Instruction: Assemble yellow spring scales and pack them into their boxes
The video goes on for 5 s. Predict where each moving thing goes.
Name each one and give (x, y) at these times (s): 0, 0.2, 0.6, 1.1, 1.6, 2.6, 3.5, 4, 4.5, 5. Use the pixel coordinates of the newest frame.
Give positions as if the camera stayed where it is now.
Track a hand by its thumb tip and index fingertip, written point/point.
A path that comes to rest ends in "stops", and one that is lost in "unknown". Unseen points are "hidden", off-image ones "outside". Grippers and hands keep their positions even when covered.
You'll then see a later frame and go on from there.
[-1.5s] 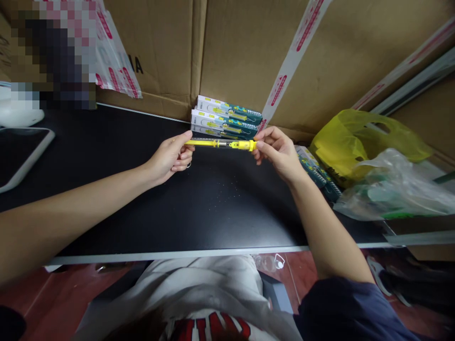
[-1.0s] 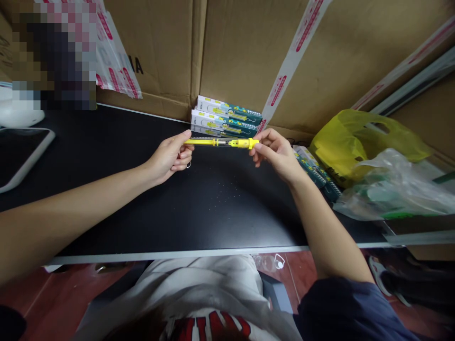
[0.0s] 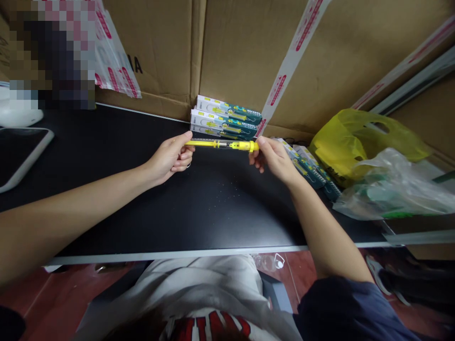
left hand: (195, 130)/(190, 149) (195, 130)/(191, 149) (195, 132)/(192, 150) (195, 132)/(192, 151) (197, 133)/(192, 151) (197, 133)/(194, 152) (198, 132)/(194, 151) (195, 132)/(194, 152) (195, 126)/(196, 142) (191, 129)/(187, 125)
right hand: (258, 136)/(256, 154) (254, 141)/(256, 147) (257, 137)/(255, 150) (260, 134)/(255, 154) (256, 149)/(259, 147) (260, 140)/(258, 154) (254, 149)/(255, 142) (250, 154)/(252, 144) stops

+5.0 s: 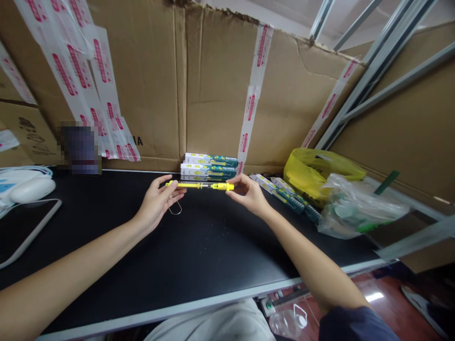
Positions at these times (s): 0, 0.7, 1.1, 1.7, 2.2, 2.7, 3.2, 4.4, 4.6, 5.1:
left hand: (178, 182)/(174, 179) (177, 184)/(165, 189) stops

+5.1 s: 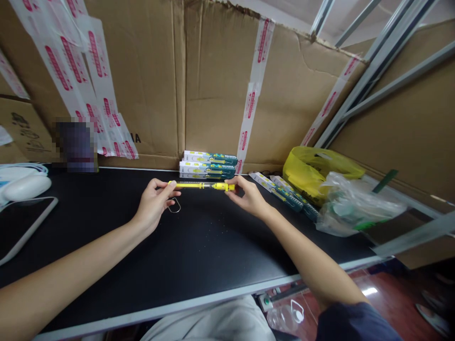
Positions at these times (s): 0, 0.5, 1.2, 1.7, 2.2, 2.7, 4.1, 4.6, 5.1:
left hand: (179, 182)/(166, 187) (179, 181)/(167, 186) (176, 180)/(174, 180) (176, 180)/(168, 180) (177, 182)/(165, 185) (178, 182)/(166, 186) (177, 179)/(166, 177) (177, 179)/(175, 178) (177, 179)/(174, 181)

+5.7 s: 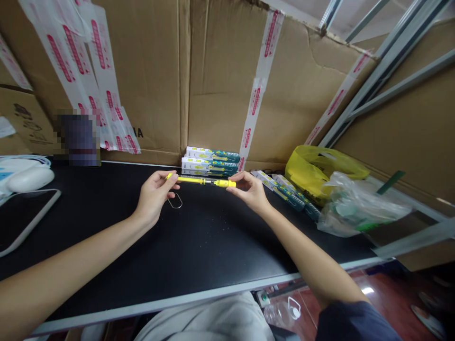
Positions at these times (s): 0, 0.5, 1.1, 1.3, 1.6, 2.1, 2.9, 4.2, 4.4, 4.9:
left hand: (179, 175)/(176, 175) (180, 176)/(176, 177) (180, 176)/(177, 178) (179, 175)/(176, 177) (180, 176)/(176, 177) (178, 176)/(165, 178) stops

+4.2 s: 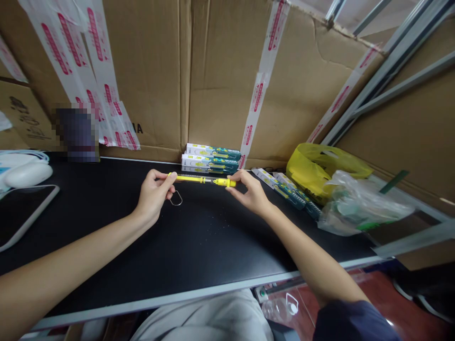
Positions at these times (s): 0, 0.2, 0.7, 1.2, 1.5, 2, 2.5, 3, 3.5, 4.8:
yellow spring scale: (201, 180) (201, 180) (203, 179) (203, 178) (203, 179) (203, 179) (202, 178) (204, 196) (170, 178) (179, 210)
metal wire handle loop: (176, 199) (175, 199) (176, 199) (175, 199) (176, 200) (176, 199) (174, 199) (191, 214) (174, 200) (209, 200)
left hand: (178, 174)/(165, 178) (178, 174)/(165, 178) (179, 173)/(166, 178) (179, 174)/(166, 179) (179, 174)/(166, 179) (180, 174)/(166, 178) (182, 173)/(178, 172) (204, 200)/(204, 198) (177, 168)/(175, 168) (197, 193)/(198, 190)
right hand: (227, 188)/(231, 185) (228, 188)/(229, 183) (229, 189)/(231, 181) (229, 187)/(230, 180) (229, 189)/(230, 181) (228, 188)/(230, 181) (229, 187)/(231, 180) (227, 180)/(224, 172) (187, 195)/(184, 187) (212, 195)/(219, 190)

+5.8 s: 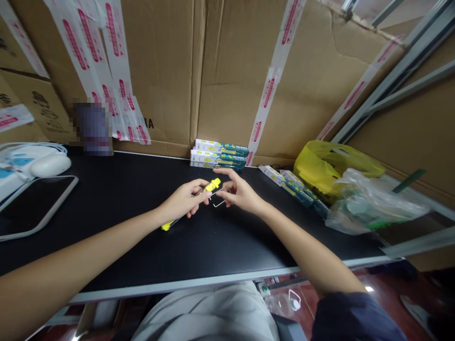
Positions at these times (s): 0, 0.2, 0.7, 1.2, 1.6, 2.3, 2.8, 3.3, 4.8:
yellow spring scale: (193, 203) (194, 205) (194, 205) (192, 208) (189, 211) (190, 211) (191, 213) (189, 214) (187, 215)
metal wire handle loop: (219, 200) (219, 201) (220, 202) (221, 192) (220, 195) (222, 184) (223, 182) (224, 185) hidden
left hand: (212, 193)/(212, 188) (214, 197)/(215, 191) (213, 195)/(214, 192) (214, 194)/(212, 194) (214, 191)/(209, 198) (211, 184)/(206, 194) (210, 185)/(206, 201) (211, 184)/(204, 200) (210, 190)/(208, 198)
right hand: (216, 194)/(214, 178) (217, 195)/(211, 186) (219, 196)/(214, 183) (220, 187)/(224, 186) (220, 192)/(221, 194) (211, 191)/(218, 194) (211, 192)/(222, 192) (212, 193)/(223, 194) (216, 200)/(213, 187)

